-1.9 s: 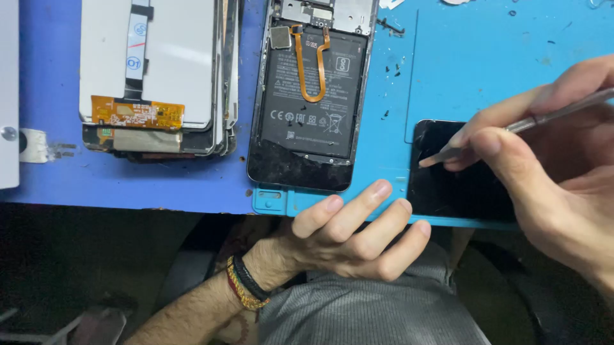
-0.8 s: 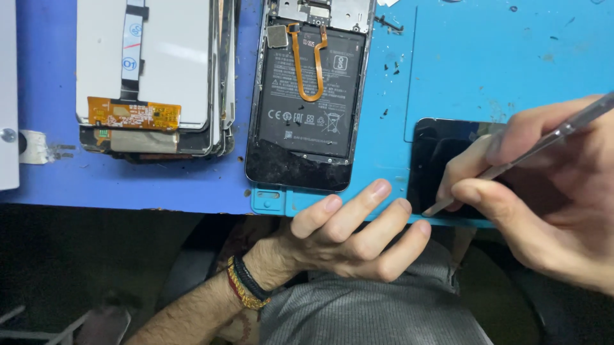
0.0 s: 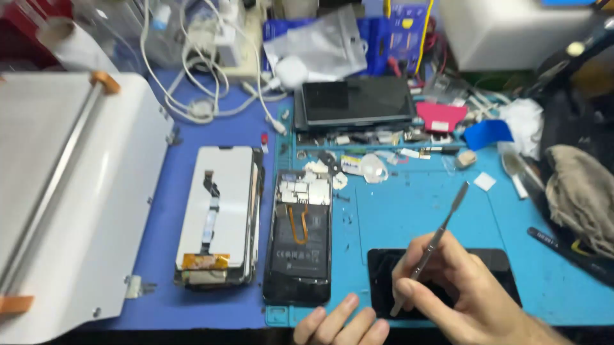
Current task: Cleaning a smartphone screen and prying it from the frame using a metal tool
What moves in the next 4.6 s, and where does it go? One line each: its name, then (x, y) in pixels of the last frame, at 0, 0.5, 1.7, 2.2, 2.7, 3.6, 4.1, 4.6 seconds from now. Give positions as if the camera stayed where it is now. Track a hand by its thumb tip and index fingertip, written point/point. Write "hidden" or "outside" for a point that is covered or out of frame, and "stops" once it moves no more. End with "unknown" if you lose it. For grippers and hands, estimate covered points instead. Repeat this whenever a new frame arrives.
metal spatula pry tool: (431, 248) (487, 217) (436, 213) stops
grey cleaning rag: (583, 196) (583, 196) (592, 165) (525, 275) outside outside outside (428, 303)
left hand: (378, 327)/(382, 319) (388, 314)/(387, 295) (387, 322)/(392, 318) (372, 321)/(380, 325) outside outside outside (348, 305)/(352, 323)
right hand: (408, 282)/(412, 265) (505, 232)/(490, 212) (581, 174)/outside unknown

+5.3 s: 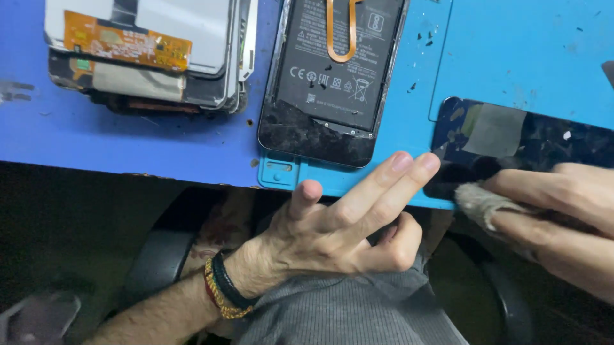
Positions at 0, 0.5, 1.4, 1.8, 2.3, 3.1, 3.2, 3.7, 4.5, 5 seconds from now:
grey cleaning rag: (489, 208) (456, 197) (475, 205) (465, 202) (463, 192) (470, 173) (459, 169) (461, 158) (466, 145) (466, 141)
left hand: (413, 222)/(404, 234) (411, 223)/(408, 231) (402, 198)/(407, 224) (414, 225)/(425, 228) (422, 225)/(426, 224) (421, 226)/(430, 226) (427, 226)/(433, 225) (435, 229)/(457, 211) (428, 231)/(455, 212) (432, 232)/(456, 212)
right hand: (514, 226)/(469, 200) (484, 219)/(471, 216) (498, 234)/(466, 206) (489, 227)/(461, 200) (490, 229)/(463, 192) (490, 233)/(456, 197) (481, 229)/(448, 192) (500, 209)/(472, 179) (486, 169)/(463, 170) (485, 168)/(464, 167)

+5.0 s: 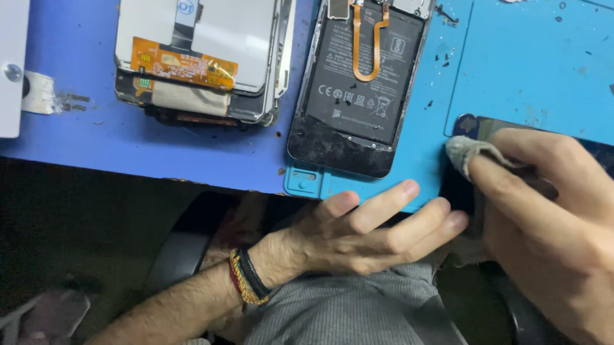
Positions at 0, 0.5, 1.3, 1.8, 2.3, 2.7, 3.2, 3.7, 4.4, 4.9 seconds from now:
grey cleaning rag: (474, 155) (473, 151) (476, 148) (475, 163) (483, 180) (482, 187) (476, 175) (477, 158) (476, 158) (473, 165)
right hand: (491, 181)/(472, 180) (490, 172)/(468, 173) (496, 164)/(472, 165) (494, 190)/(475, 183) (498, 197)/(484, 184) (498, 196)/(484, 193) (506, 183)/(478, 184) (510, 175)/(480, 178) (494, 170)/(472, 177) (496, 169)/(468, 172)

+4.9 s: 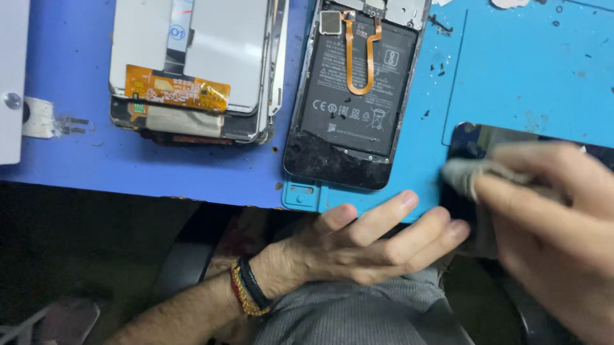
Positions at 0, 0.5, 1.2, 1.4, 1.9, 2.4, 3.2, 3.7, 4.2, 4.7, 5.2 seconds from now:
grey cleaning rag: (474, 174) (481, 182) (488, 145) (487, 129) (494, 130) (485, 133) (489, 135) (526, 143) (494, 208) (499, 196) (489, 192)
left hand: (443, 248)/(465, 228) (447, 244)/(467, 228) (453, 239)/(470, 226) (451, 242)/(469, 226) (451, 240)/(467, 227) (451, 238)/(466, 226) (452, 242)/(468, 222) (449, 235)/(469, 227) (452, 239)/(472, 230) (442, 242)/(454, 239) (441, 240)/(464, 236)
right hand: (498, 178)/(469, 182) (501, 178)/(484, 178) (503, 162)/(485, 160) (510, 159)/(481, 146) (512, 155)/(490, 146) (512, 153)/(488, 150) (520, 161)/(496, 155) (543, 156)/(513, 150) (526, 217)/(500, 203) (522, 197)/(501, 194) (523, 195)/(494, 195)

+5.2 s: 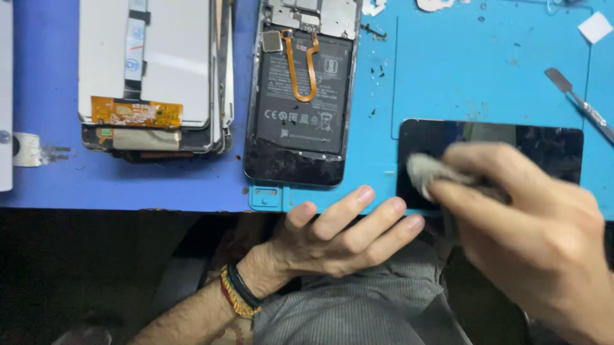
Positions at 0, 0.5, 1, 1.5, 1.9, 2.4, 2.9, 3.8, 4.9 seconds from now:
metal spatula pry tool: (596, 117) (596, 117) (596, 117) (596, 117) (596, 117) outside (577, 139) (494, 146) (519, 144)
grey cleaning rag: (436, 173) (431, 154) (430, 151) (470, 235) (447, 273) (458, 248) (415, 234) hidden (414, 233)
left hand: (403, 223)/(418, 217) (405, 222)/(417, 211) (407, 219)/(416, 211) (404, 220)/(417, 215) (459, 296)/(481, 285) (438, 260)/(428, 251) (406, 234)/(398, 234) (406, 231)/(408, 211) (414, 234)/(404, 230)
right hand: (464, 173)/(440, 175) (456, 164)/(433, 168) (457, 157)/(434, 165) (483, 253)/(470, 236) (452, 301)/(437, 292) (610, 153)/outside (545, 138)/(500, 165) (491, 137)/(471, 152) (481, 135)/(498, 137)

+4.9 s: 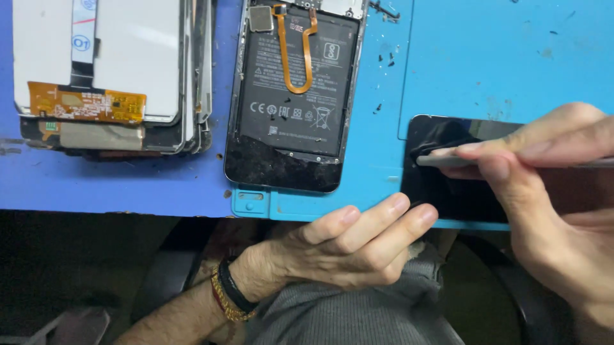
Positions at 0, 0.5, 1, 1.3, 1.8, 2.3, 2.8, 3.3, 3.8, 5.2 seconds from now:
metal spatula pry tool: (547, 162) (595, 119) outside outside hidden hidden hidden hidden hidden hidden
grey cleaning rag: (414, 252) (416, 272) (413, 287) (412, 284) (412, 295) (469, 310) (510, 202) (481, 209) (450, 197) (469, 203)
left hand: (415, 253)/(404, 248) (400, 277)/(410, 271) (409, 285)/(401, 283) (410, 288)/(387, 276) (413, 310)/(409, 288) (417, 296)/(435, 286) (395, 220)/(402, 229) (391, 216)/(397, 226) (387, 233)/(389, 236) (400, 231)/(398, 230)

